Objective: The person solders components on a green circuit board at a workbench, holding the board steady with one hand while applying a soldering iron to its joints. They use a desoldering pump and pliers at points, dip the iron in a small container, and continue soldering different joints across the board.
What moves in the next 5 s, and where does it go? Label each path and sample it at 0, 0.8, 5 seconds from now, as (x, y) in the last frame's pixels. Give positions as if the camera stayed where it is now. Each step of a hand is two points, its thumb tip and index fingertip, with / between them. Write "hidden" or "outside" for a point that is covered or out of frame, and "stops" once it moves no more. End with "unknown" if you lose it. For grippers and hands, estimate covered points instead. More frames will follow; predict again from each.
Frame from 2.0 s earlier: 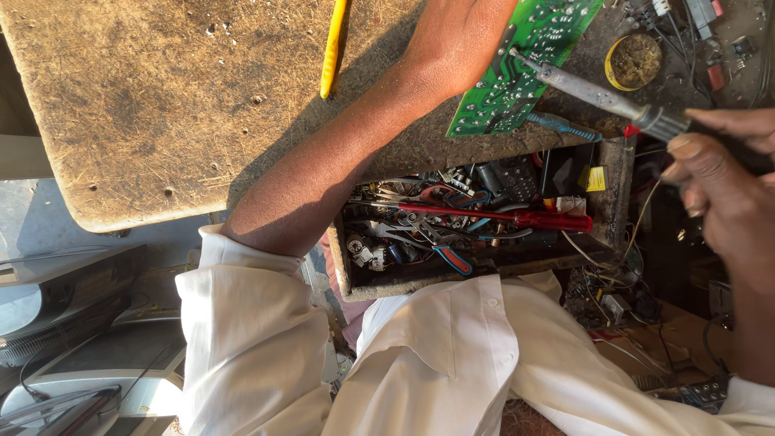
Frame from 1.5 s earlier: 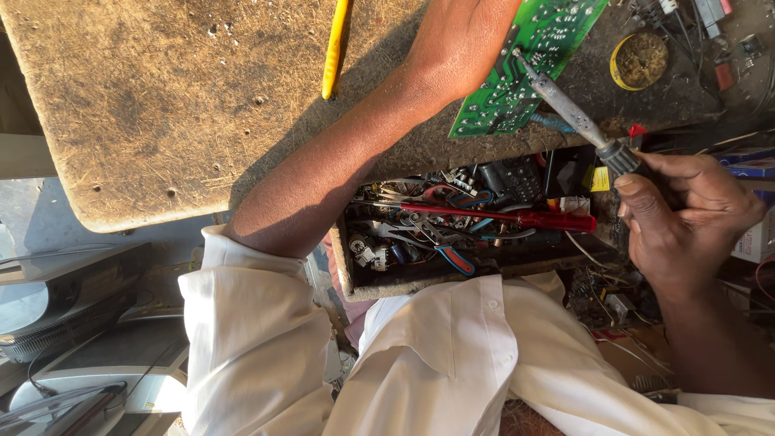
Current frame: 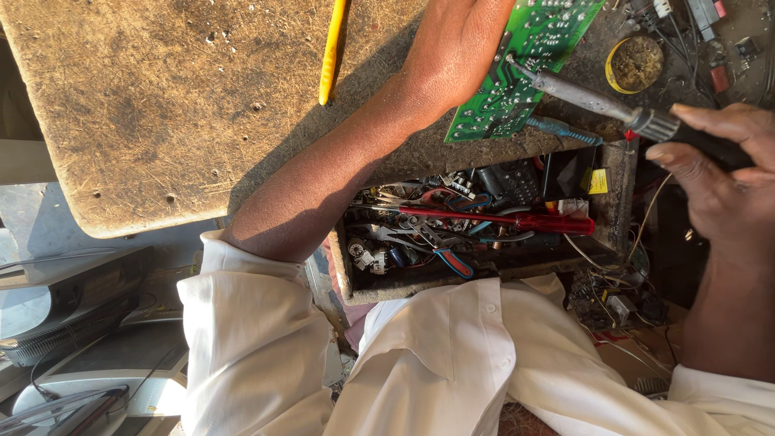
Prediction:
soldering iron: (639, 119) (675, 82) (595, 165)
right hand: (654, 146)/(685, 121) (722, 127)/(678, 115) (607, 199)/(647, 190)

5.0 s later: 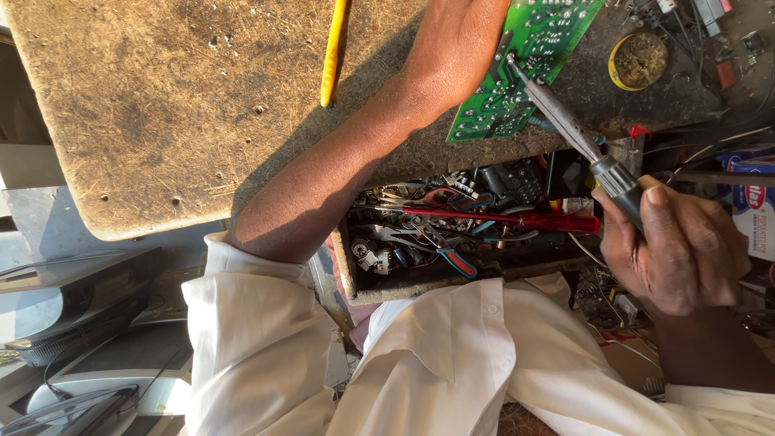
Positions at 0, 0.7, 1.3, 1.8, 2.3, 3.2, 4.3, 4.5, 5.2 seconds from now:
soldering iron: (599, 163) (591, 169) (584, 170) (576, 171) (572, 173) (573, 172) (564, 179) (561, 179) (558, 183)
right hand: (612, 198)/(653, 188) (595, 209)/(645, 192) (581, 207)/(634, 196) (574, 207)/(626, 198) (569, 209)/(620, 199) (575, 211)/(621, 191) (562, 216)/(610, 199) (556, 214)/(605, 203) (552, 211)/(600, 202)

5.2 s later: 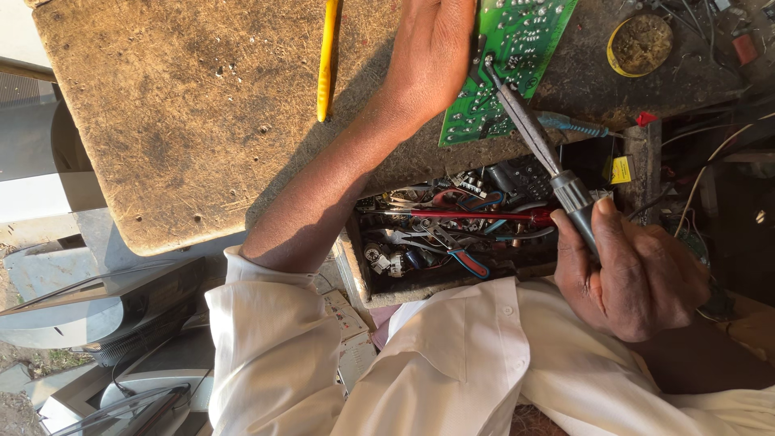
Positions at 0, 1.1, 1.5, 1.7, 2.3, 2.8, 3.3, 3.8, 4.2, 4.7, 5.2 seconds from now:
soldering iron: (562, 178) (559, 181) (561, 177) (574, 170) (588, 162) (595, 161) (593, 161) (594, 161) (600, 156) (592, 159) (586, 162)
left hand: (465, 2)/outside outside/(462, 0) outside outside/(469, 1) (477, 1)/(479, 5) (481, 8)/(481, 5) (479, 3)/(480, 9) outside/(480, 5) outside/(474, 9) outside/(466, 8) outside/(466, 7)
right hand: (558, 207)/(605, 196) (560, 214)/(605, 204) (567, 214)/(613, 201) (578, 210)/(624, 190) (597, 207)/(638, 191) (606, 205)/(643, 187) (604, 207)/(639, 192) (603, 208)/(645, 195) (613, 205)/(659, 182) (601, 208)/(648, 192) (592, 208)/(643, 194)

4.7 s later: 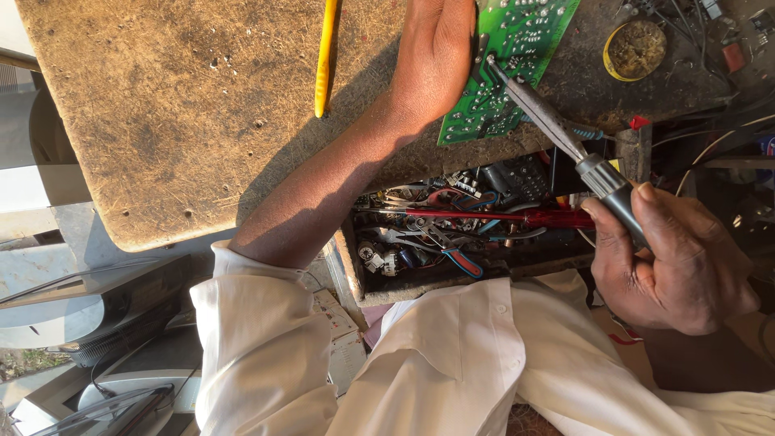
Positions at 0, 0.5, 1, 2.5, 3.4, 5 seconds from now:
soldering iron: (586, 161) (580, 163) (569, 170) (563, 172) (563, 175) (574, 164)
right hand: (594, 210)/(641, 194) (585, 209)/(636, 196) (574, 212)/(625, 197) (561, 207)/(610, 199) (565, 219)/(612, 203) (577, 215)/(631, 194)

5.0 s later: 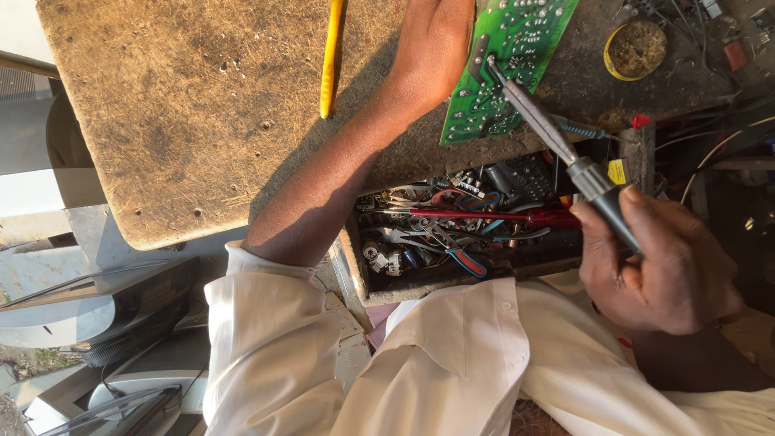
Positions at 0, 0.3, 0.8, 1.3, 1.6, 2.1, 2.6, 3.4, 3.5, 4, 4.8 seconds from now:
soldering iron: (576, 163) (588, 158) (571, 172) (562, 177) (560, 179) stops
right hand: (580, 214)/(633, 192) (595, 208)/(654, 194) (575, 215)/(628, 204) (558, 216)/(611, 207) (554, 222)/(606, 210) (548, 223)/(600, 211) stops

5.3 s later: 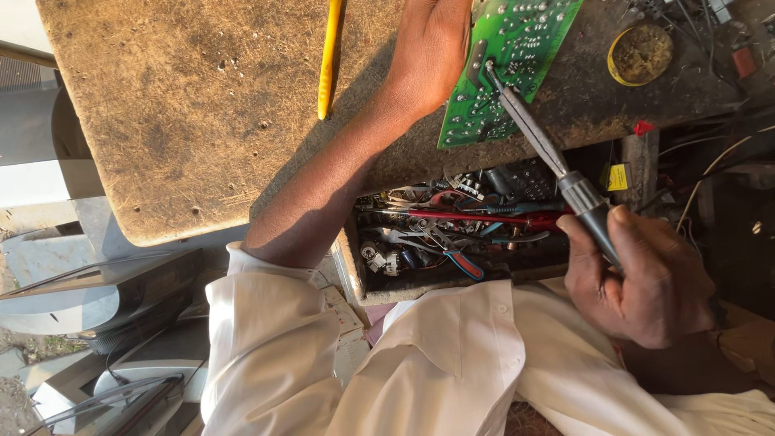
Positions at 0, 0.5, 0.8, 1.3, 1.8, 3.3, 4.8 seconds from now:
soldering iron: (567, 177) (594, 159) (585, 170) (560, 181) (558, 180) (553, 184) (588, 163)
left hand: (463, 1)/outside (470, 2)/outside outside/(480, 0) outside/(474, 11) outside/(474, 7) outside/(459, 10) unknown
right hand: (568, 225)/(624, 211) (614, 204)/(652, 191) (587, 216)/(645, 199) (557, 227)/(608, 219) (550, 224)/(603, 216) (544, 226)/(594, 216) (602, 206)/(652, 190)

